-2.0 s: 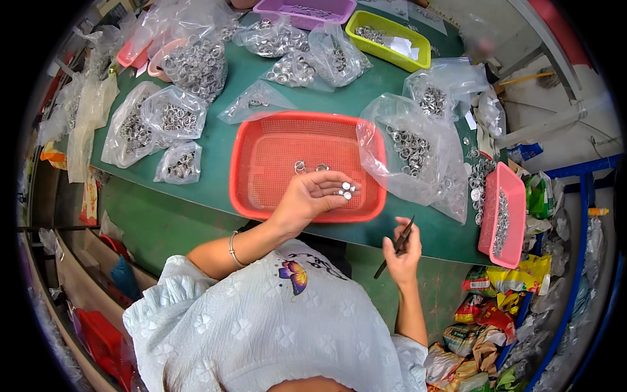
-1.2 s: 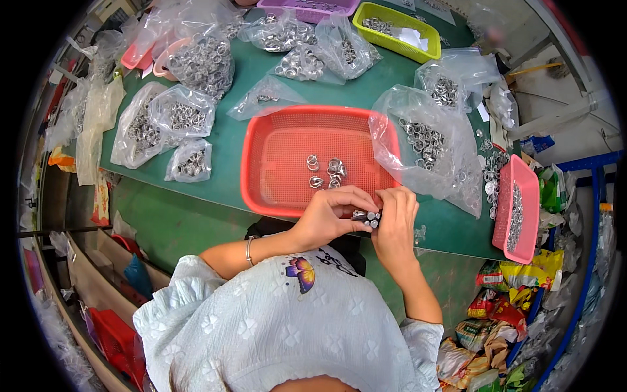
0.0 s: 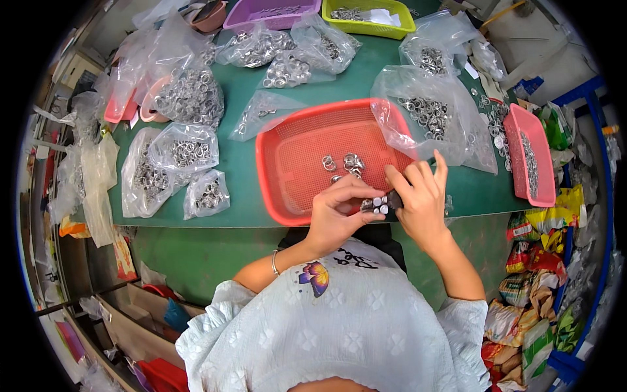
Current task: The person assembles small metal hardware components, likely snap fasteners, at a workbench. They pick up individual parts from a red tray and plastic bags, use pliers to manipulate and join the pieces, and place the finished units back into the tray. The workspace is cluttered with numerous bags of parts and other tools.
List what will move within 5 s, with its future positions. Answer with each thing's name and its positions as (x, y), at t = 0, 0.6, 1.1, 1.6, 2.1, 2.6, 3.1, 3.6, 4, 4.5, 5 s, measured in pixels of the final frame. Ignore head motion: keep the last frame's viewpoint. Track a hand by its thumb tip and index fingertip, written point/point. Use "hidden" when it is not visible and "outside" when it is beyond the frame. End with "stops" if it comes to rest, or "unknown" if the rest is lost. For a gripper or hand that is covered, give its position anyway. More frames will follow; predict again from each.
black pliers: (393, 201) (387, 197) (449, 189) (453, 179) stops
tangled silver ring cluster with round studs: (379, 205) (373, 196) (304, 144) (355, 166) (374, 190) (368, 190) (373, 188) (368, 189) (369, 188) (367, 194) (364, 209)
left hand: (377, 217)/(381, 191) (372, 207)/(375, 183) (311, 154)/(305, 138) (360, 182)/(359, 160) (365, 202)/(381, 180) (352, 195)/(368, 179) (356, 201)/(358, 185) (352, 196)/(356, 180) (358, 192)/(366, 180) (356, 186)/(363, 187) (353, 221)/(364, 195)
right hand: (396, 191)/(393, 170) (392, 194)/(397, 191) (439, 187)/(452, 175) (415, 184)/(412, 172) (380, 184)/(368, 183) (380, 188)/(370, 186) (376, 185)/(373, 182) (375, 188)/(373, 177) (376, 186)/(373, 177) (374, 191)/(369, 186) (370, 208)/(369, 201)

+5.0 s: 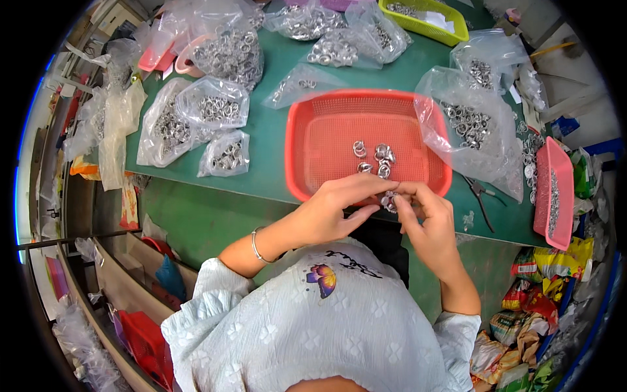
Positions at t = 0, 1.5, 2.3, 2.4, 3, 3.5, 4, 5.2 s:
tangled silver ring cluster with round studs: (389, 202) (368, 247) (370, 237) (369, 236) (365, 236) (363, 239) (362, 241) (357, 237)
left hand: (375, 212)/(393, 186) (362, 244)/(369, 232) (360, 234)/(367, 224) (360, 234)/(368, 224) (358, 237)/(366, 224) (358, 238)/(363, 225) (355, 239)/(360, 227) (347, 225)/(354, 222)
right hand: (395, 202)/(395, 194) (377, 248)/(378, 243) (373, 243)/(374, 229) (373, 242)/(372, 228) (369, 238)/(369, 229) (366, 238)/(366, 231) (367, 241)/(367, 234) (364, 232)/(365, 227)

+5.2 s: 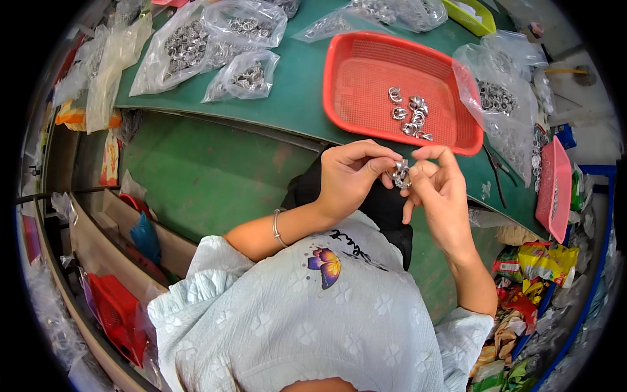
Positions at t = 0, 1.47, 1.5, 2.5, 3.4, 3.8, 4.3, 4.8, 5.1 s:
tangled silver ring cluster with round studs: (401, 174) (411, 169) (410, 170) (386, 140) (367, 39) (358, 7) hidden hidden hidden
left hand: (390, 161)/(398, 157) (394, 169)/(405, 156) (393, 167)/(405, 156) (383, 144)/(394, 130) outside outside (508, 43)/(502, 36) (404, 99)/(417, 90) (380, 107)/(390, 101)
right hand: (413, 167)/(411, 163) (405, 176)/(417, 163) (404, 176)/(416, 164) (415, 163)/(427, 138) (424, 128)/(421, 115) (435, 133)/(432, 125) (430, 131)/(433, 123) (436, 127)/(440, 109) (427, 118)/(431, 111)

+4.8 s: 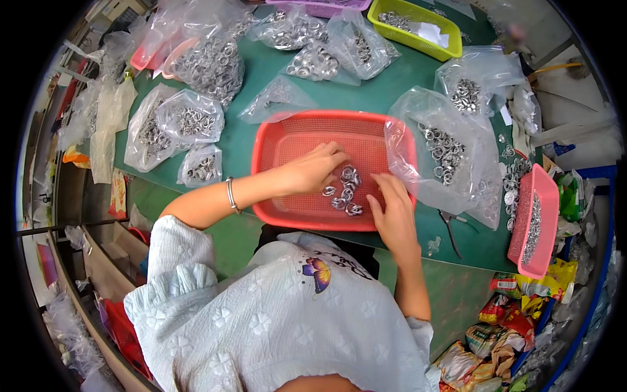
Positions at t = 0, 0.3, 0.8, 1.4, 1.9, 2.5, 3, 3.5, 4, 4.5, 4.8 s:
black pliers: (451, 224) (451, 224) (451, 224) (451, 224) (451, 224) (451, 224) (451, 224) (452, 222) (453, 220) (448, 229) (388, 230)
interlocked pair of silver rings: hidden (365, 180) (366, 178) (361, 198) (362, 194) (368, 200) (366, 188) (341, 134) (322, 156) (333, 182) (346, 190)
left hand: (339, 168)/(353, 156) (321, 176)/(331, 168) (342, 180)/(348, 166) (355, 214)/(357, 203) (353, 202)/(358, 191) (356, 206)/(368, 190) (360, 192)/(366, 185) (338, 129)/(347, 127) (317, 152)/(327, 143) (330, 179)/(340, 171) (343, 190)/(352, 180)
right hand: (369, 195)/(372, 176) (368, 180)/(372, 172) (376, 179)/(372, 175) (375, 192)/(368, 186) (364, 201)/(361, 187) (376, 194)/(369, 188) (373, 186)/(371, 179) (408, 213)/(410, 208) (449, 223)/(462, 213) (443, 237)/(453, 219) (385, 238)/(394, 215)

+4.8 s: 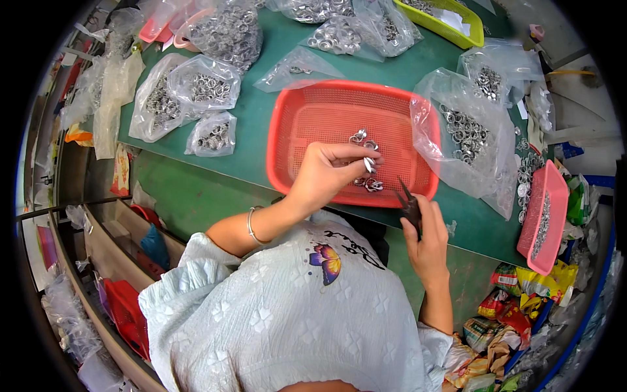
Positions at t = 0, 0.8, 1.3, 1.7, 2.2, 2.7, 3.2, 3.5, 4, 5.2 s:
black pliers: (411, 209) (398, 200) (404, 203) (402, 198) (397, 195) (411, 190) (458, 200) (455, 199) (460, 209) (460, 209)
interlocked pair of silver rings: (369, 165) (378, 182) (384, 189) (385, 187) (382, 184) (378, 159) (376, 140) (385, 146) (393, 187) (376, 215)
left hand: (367, 164)/(376, 155) (370, 178)/(385, 167) (385, 199)/(396, 180) (380, 195)/(395, 178) (377, 193)/(396, 177) (374, 166)/(386, 149) (372, 143)/(380, 128) (380, 152)/(389, 132) (386, 185)/(397, 171) (362, 212)/(360, 210)
right hand: (406, 219)/(417, 195) (395, 208)/(402, 183) (404, 205)/(411, 183) (405, 196)/(409, 183) (401, 195)/(406, 190) (412, 191)/(421, 190) (451, 204)/(465, 194) (451, 199)/(460, 189) (396, 188)/(403, 170) (381, 215)/(386, 212)

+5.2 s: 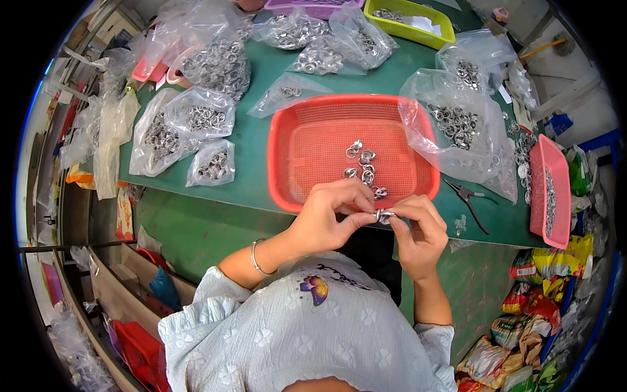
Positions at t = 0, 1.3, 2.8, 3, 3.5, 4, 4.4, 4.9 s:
interlocked pair of silver rings: (384, 216) (380, 214) (374, 218) (374, 226) (362, 250) (349, 251) (336, 203) (326, 197)
left hand: (370, 216)/(367, 214) (367, 215)/(370, 211) (366, 230)/(366, 219) (363, 238)/(362, 229) (346, 251)/(342, 250) (339, 242)/(333, 246) (331, 210)/(340, 217) (318, 198)/(324, 190)
right hand: (388, 215)/(394, 210) (388, 212)/(384, 205) (388, 211)/(378, 217) (387, 217)/(378, 229) (380, 245)/(374, 261) (345, 273)/(346, 273) (362, 229)/(354, 230) (372, 201)/(379, 185)

